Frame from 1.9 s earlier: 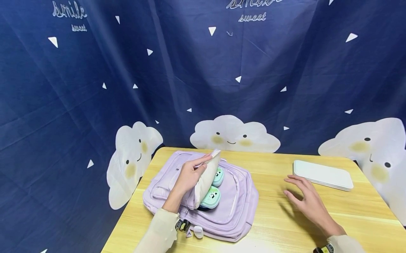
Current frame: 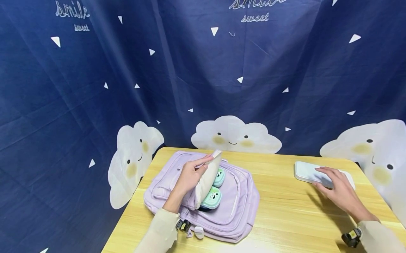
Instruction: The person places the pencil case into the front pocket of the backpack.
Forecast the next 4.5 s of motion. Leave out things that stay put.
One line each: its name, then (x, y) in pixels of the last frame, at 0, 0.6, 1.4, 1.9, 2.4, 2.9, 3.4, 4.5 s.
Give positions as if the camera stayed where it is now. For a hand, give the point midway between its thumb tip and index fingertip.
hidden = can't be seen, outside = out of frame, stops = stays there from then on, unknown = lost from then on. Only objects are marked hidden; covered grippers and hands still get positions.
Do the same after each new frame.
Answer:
right hand: (316, 177) (321, 174) (323, 173) (326, 171) (328, 171) (329, 173) (327, 176) (327, 180)

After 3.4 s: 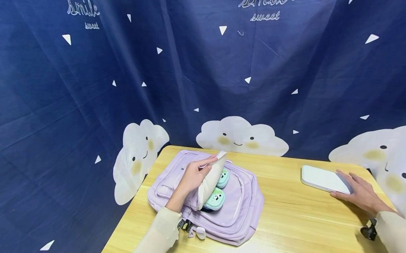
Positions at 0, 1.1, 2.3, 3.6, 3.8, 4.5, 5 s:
white rectangular pencil case: (331, 181) (326, 182) (313, 184) (295, 186) (292, 186) (284, 186) (274, 186)
right hand: (337, 182) (336, 186) (323, 189) (304, 192) (302, 192) (292, 192) (283, 191)

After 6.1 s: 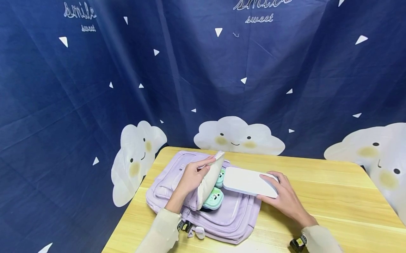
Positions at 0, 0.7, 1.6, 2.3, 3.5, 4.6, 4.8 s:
white rectangular pencil case: (251, 183) (244, 182) (234, 179) (233, 179) (233, 180) (226, 178) (225, 178)
right hand: (259, 188) (251, 186) (240, 183) (241, 185) (250, 189) (236, 186) (234, 185)

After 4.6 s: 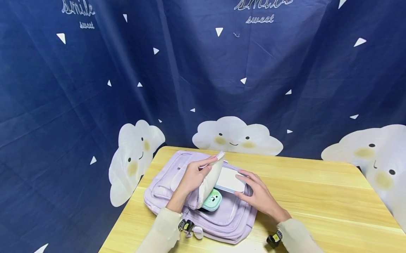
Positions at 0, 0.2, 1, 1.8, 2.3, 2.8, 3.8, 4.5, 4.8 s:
right hand: (235, 186) (233, 185) (229, 183) (235, 183) (235, 183) (229, 181) (222, 179) stops

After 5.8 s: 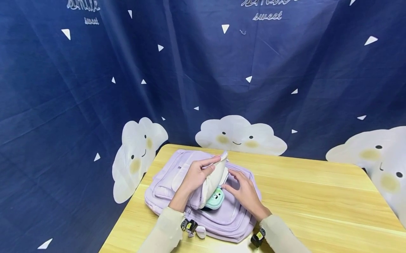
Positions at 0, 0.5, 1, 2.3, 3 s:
left hand: (217, 163) (218, 163) (222, 164) (238, 181) (236, 191)
right hand: (224, 179) (228, 179) (240, 177) (282, 161) (285, 154)

